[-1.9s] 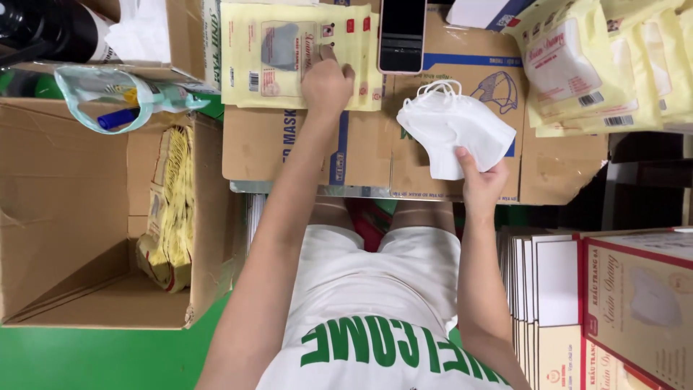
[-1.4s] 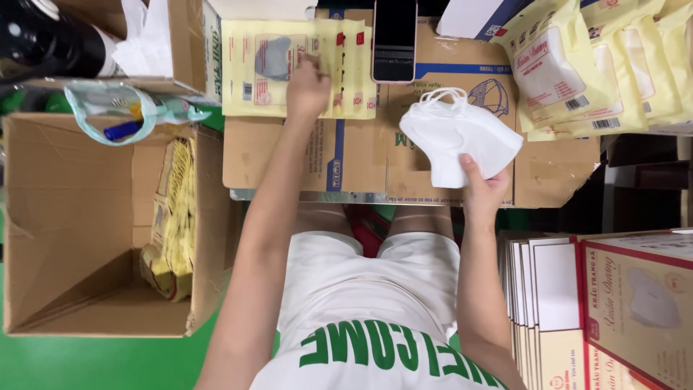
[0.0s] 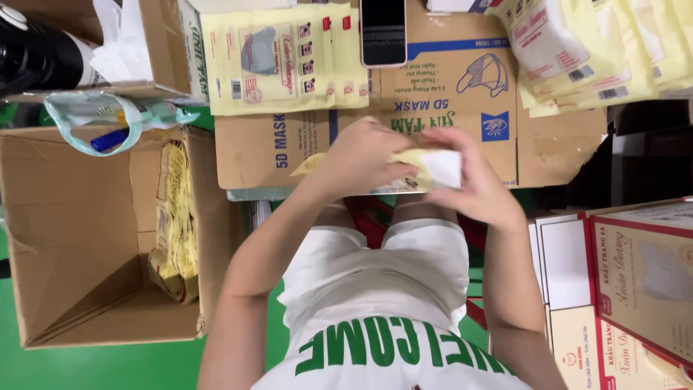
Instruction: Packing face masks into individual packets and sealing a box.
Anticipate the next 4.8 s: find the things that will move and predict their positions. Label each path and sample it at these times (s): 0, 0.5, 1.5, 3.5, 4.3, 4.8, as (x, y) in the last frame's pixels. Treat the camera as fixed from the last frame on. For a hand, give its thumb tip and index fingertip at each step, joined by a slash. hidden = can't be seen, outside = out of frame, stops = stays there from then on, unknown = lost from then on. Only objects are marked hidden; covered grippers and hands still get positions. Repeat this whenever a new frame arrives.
stack of white face masks: (435, 168) (377, 182) (477, 41) hidden hidden hidden
yellow mask packet: (374, 166) (392, 160) (467, 30) hidden hidden hidden
bunch of filled yellow mask packets: (596, 52) (596, 52) (614, 6) outside outside outside
red, cream and white mask box: (645, 277) (645, 277) (645, 277) outside outside outside
left hand: (414, 174)/(406, 153) (392, 124)/(398, 124) (473, 29)/(452, 19) outside outside (676, 269)/(678, 259)
right hand: (429, 189)/(443, 136) (447, 171)/(449, 148) (566, 63)/(675, 36) outside (680, 299)/outside outside

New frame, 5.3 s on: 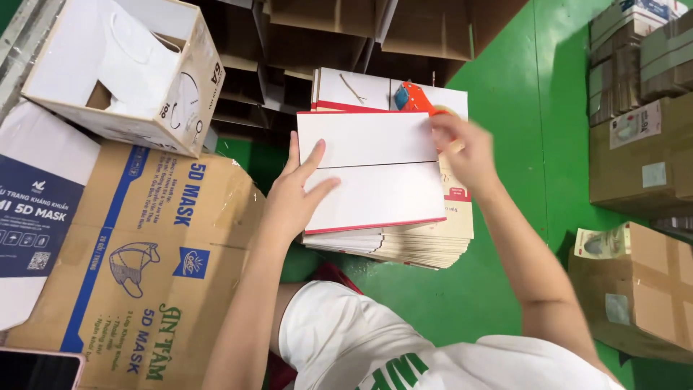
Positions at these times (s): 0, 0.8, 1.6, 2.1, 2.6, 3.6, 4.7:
red, cream and white mask box: (371, 170) (364, 167) (352, 193) (352, 208) (348, 176) (371, 181) hidden
orange tape dispenser: (424, 110) (479, 102) (386, 153) (362, 161) (479, 195) (381, 126) (381, 126)
left hand: (340, 181)/(325, 141) (315, 164)/(293, 132) (288, 176)/(299, 172) (260, 143)/(288, 163) (263, 182)/(270, 193) (336, 226)/(304, 188) (213, 272)/(188, 256)
right hand: (433, 138)/(431, 125) (510, 111)/(496, 95) (443, 144)/(410, 150) (403, 151)/(390, 148) (499, 190)/(499, 195) (446, 174)/(427, 169) outside

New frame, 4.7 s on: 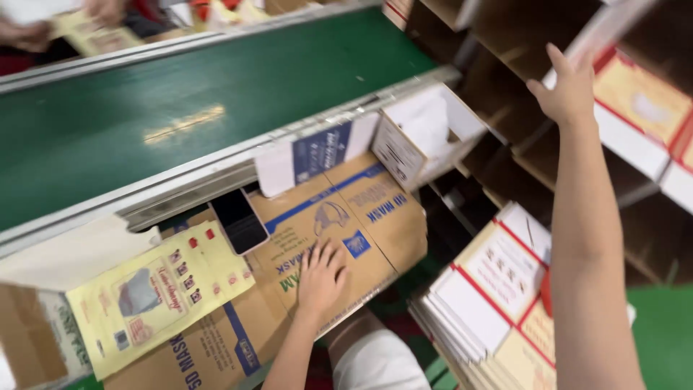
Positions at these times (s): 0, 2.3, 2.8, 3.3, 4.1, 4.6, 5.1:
stack of white face masks: hidden hidden hidden outside (198, 251) (246, 281) (268, 307)
left hand: (345, 270)/(339, 248) (211, 324)/(196, 307) unknown
right hand: (531, 86)/(554, 46) (276, 296)/(271, 287) (264, 305)/(259, 303) (267, 307)/(263, 305) (227, 315)/(226, 269) (260, 336)/(257, 299) (278, 331)/(270, 293)

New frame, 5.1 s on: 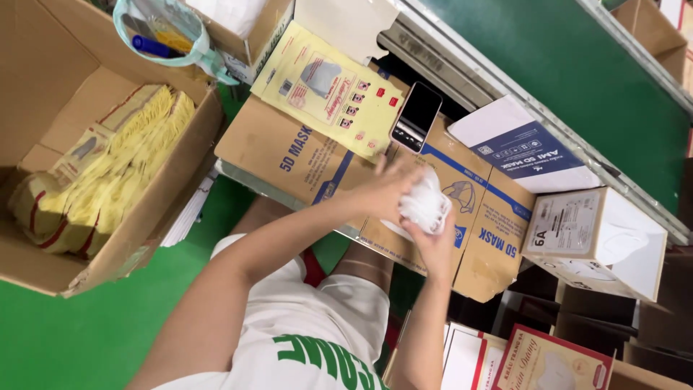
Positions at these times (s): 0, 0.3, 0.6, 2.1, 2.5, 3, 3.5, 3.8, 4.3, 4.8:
stack of white face masks: (424, 203) (431, 196) (434, 180) (431, 219) (411, 220) (467, 226) (463, 242) (467, 249) (378, 229) (390, 218)
yellow mask packet: (318, 82) (318, 82) (318, 82) (422, 159) (430, 169) (401, 153) (437, 181) (409, 209) (396, 220) (401, 210)
left hand: (406, 227)/(419, 156) (409, 214)/(429, 166) (415, 208)/(419, 174) (414, 206)/(411, 202) (415, 198)/(413, 188) (409, 197)/(415, 189) (438, 236)/(441, 218) (433, 233)/(432, 217) (432, 214)/(422, 204) (431, 200)/(427, 194)
right hand: (406, 220)/(431, 198) (403, 218)/(456, 189) (425, 213)/(454, 196) (426, 216)/(435, 208) (424, 216)/(432, 210) (464, 249)/(468, 237) (460, 242)/(491, 244) (459, 249)/(487, 231) (431, 251)/(426, 240) (430, 231)/(433, 229)

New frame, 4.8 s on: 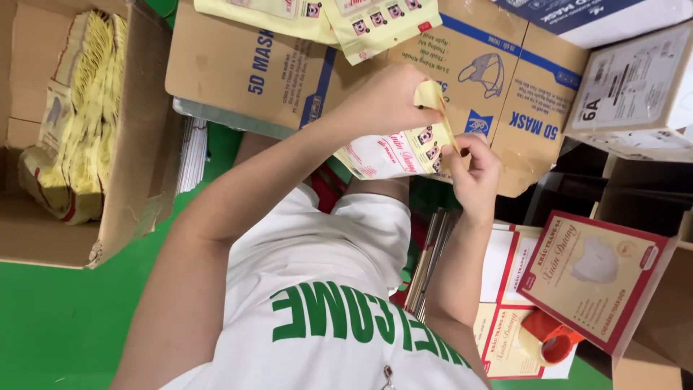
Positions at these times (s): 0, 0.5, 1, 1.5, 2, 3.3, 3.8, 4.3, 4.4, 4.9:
stack of white face masks: (384, 155) (523, 115) (622, 105) stops
yellow mask packet: (398, 141) (533, 100) (627, 91) (614, 112) stops
small pile of empty yellow packets: (330, 18) (326, 10) (290, 26) (308, 29) outside stops
thick bundle of empty yellow packets: hidden hidden hidden hidden hidden outside outside (360, 150) (405, 159) (393, 185)
left hand: (438, 116)/(432, 108) (425, 83)/(425, 28) (339, 79)/(286, 29) (356, 100)/(306, 52) (46, 141)/(38, 136) (28, 189)/(29, 198) outside (306, 178)/(312, 164) (352, 174)/(365, 155) (336, 175)/(344, 149)
right hand: (445, 149)/(448, 147) (527, 140)/(582, 116) (594, 99)/(644, 61) (356, 131)/(357, 97) (360, 149)/(361, 124) (367, 140)/(366, 118) (349, 141)/(352, 121) (318, 188)/(327, 174) (353, 179)/(364, 170) (501, 113)/(504, 113)

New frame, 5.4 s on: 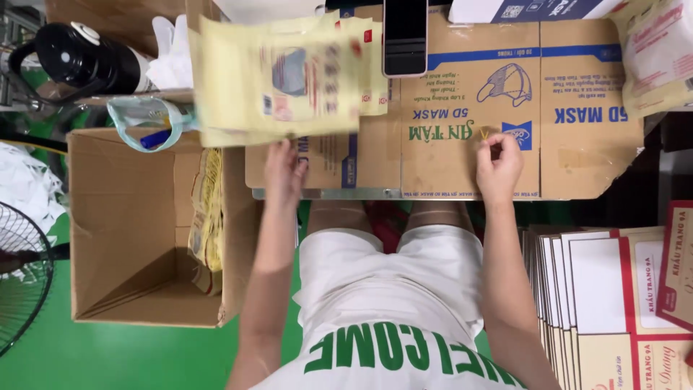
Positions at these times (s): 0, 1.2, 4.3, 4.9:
left hand: (287, 141)/(286, 135) (120, 111)/(122, 105) (476, 254)/(416, 211) (397, 163)/(405, 163)
right hand: (484, 143)/(489, 145) (419, 157)/(420, 154) (394, 172)/(392, 166) (375, 166)/(384, 141)

